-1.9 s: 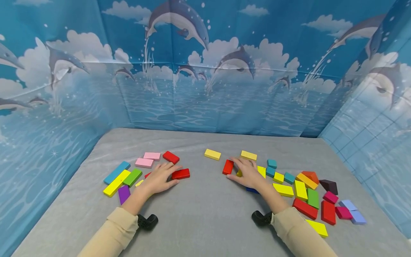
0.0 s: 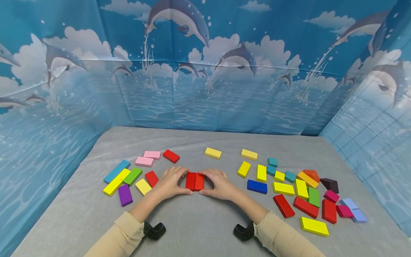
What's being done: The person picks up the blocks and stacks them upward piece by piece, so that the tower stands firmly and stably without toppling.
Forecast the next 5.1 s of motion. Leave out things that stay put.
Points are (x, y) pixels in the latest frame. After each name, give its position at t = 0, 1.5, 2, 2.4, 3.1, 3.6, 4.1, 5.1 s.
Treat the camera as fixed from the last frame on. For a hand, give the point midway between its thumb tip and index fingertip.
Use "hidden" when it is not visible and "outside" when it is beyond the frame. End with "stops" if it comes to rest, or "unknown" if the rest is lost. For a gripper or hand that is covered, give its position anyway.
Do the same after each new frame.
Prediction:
yellow rectangular block: (244, 169) (244, 169) (244, 169) (243, 170) (227, 173) (213, 179) (208, 181) (208, 183)
yellow rectangular block: (261, 173) (261, 173) (261, 173) (261, 172) (244, 171) (227, 177) (219, 181) (217, 183)
left hand: (197, 182) (247, 170) (251, 169) (250, 170) (235, 174) (221, 180) (216, 183) (214, 184)
right hand: (205, 182) (267, 172) (267, 172) (266, 172) (249, 171) (232, 178) (224, 181) (221, 184)

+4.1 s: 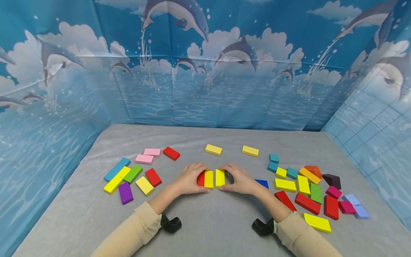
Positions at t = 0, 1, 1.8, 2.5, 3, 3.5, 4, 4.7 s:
pale yellow block: (214, 149) (214, 149) (214, 150) (209, 154) (197, 166) stops
left hand: (216, 180) (215, 181) (199, 180) (196, 183) unknown
right hand: (224, 179) (222, 181) (225, 150) (218, 155) (207, 165) (206, 165) (226, 151) (260, 152)

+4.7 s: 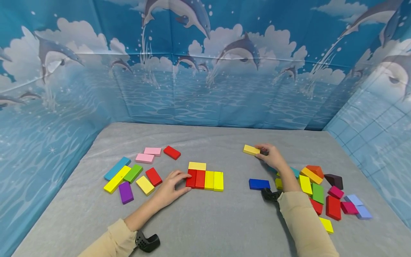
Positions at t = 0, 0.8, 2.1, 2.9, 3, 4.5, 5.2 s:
pale yellow block: (252, 150) (218, 162) (214, 167) stops
dark blue block: (259, 184) (259, 184) (259, 184) (259, 185) (259, 185) (194, 192) (194, 192)
right hand: (262, 151) (228, 162) (232, 161) (269, 184) (269, 185) (204, 193) (222, 182)

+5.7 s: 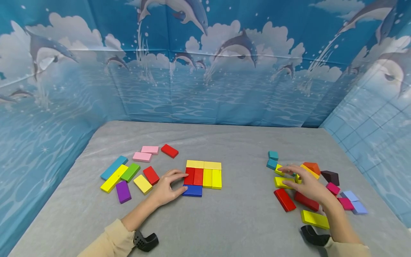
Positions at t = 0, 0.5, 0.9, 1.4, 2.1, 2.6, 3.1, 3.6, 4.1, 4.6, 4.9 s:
yellow rectangular block: (283, 182) (285, 183) (269, 173) (221, 188) (212, 191) stops
red rectangular block: (284, 200) (284, 200) (284, 200) (284, 200) (284, 200) (284, 200) (284, 200) (285, 199) (268, 189) (213, 175) (198, 174)
right hand: (285, 177) (292, 183) (277, 176) (230, 190) (220, 193) (221, 193) (265, 183) (290, 198) (271, 189) (219, 175) (203, 175)

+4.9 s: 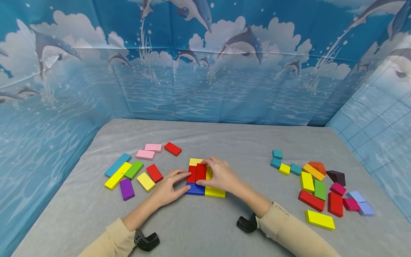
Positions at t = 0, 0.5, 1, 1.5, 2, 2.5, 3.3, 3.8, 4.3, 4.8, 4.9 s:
red rectangular block: (311, 201) (311, 201) (311, 201) (311, 201) (312, 200) (297, 193) (260, 182) (220, 175) (217, 175) stops
right hand: (206, 174) (202, 173) (235, 159) (304, 177) (321, 201) (302, 194) (266, 183) (226, 176) (222, 176) stops

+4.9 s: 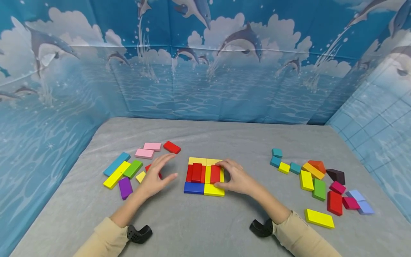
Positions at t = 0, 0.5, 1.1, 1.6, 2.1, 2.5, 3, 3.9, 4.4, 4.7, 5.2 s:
long yellow block: (117, 175) (117, 175) (117, 174) (115, 173) (145, 158) (188, 158) (204, 164) (207, 166) stops
left hand: (182, 166) (131, 173) (115, 184) (114, 181) (141, 165) (184, 161) (201, 165) (204, 167) (204, 171) (204, 169) (204, 166)

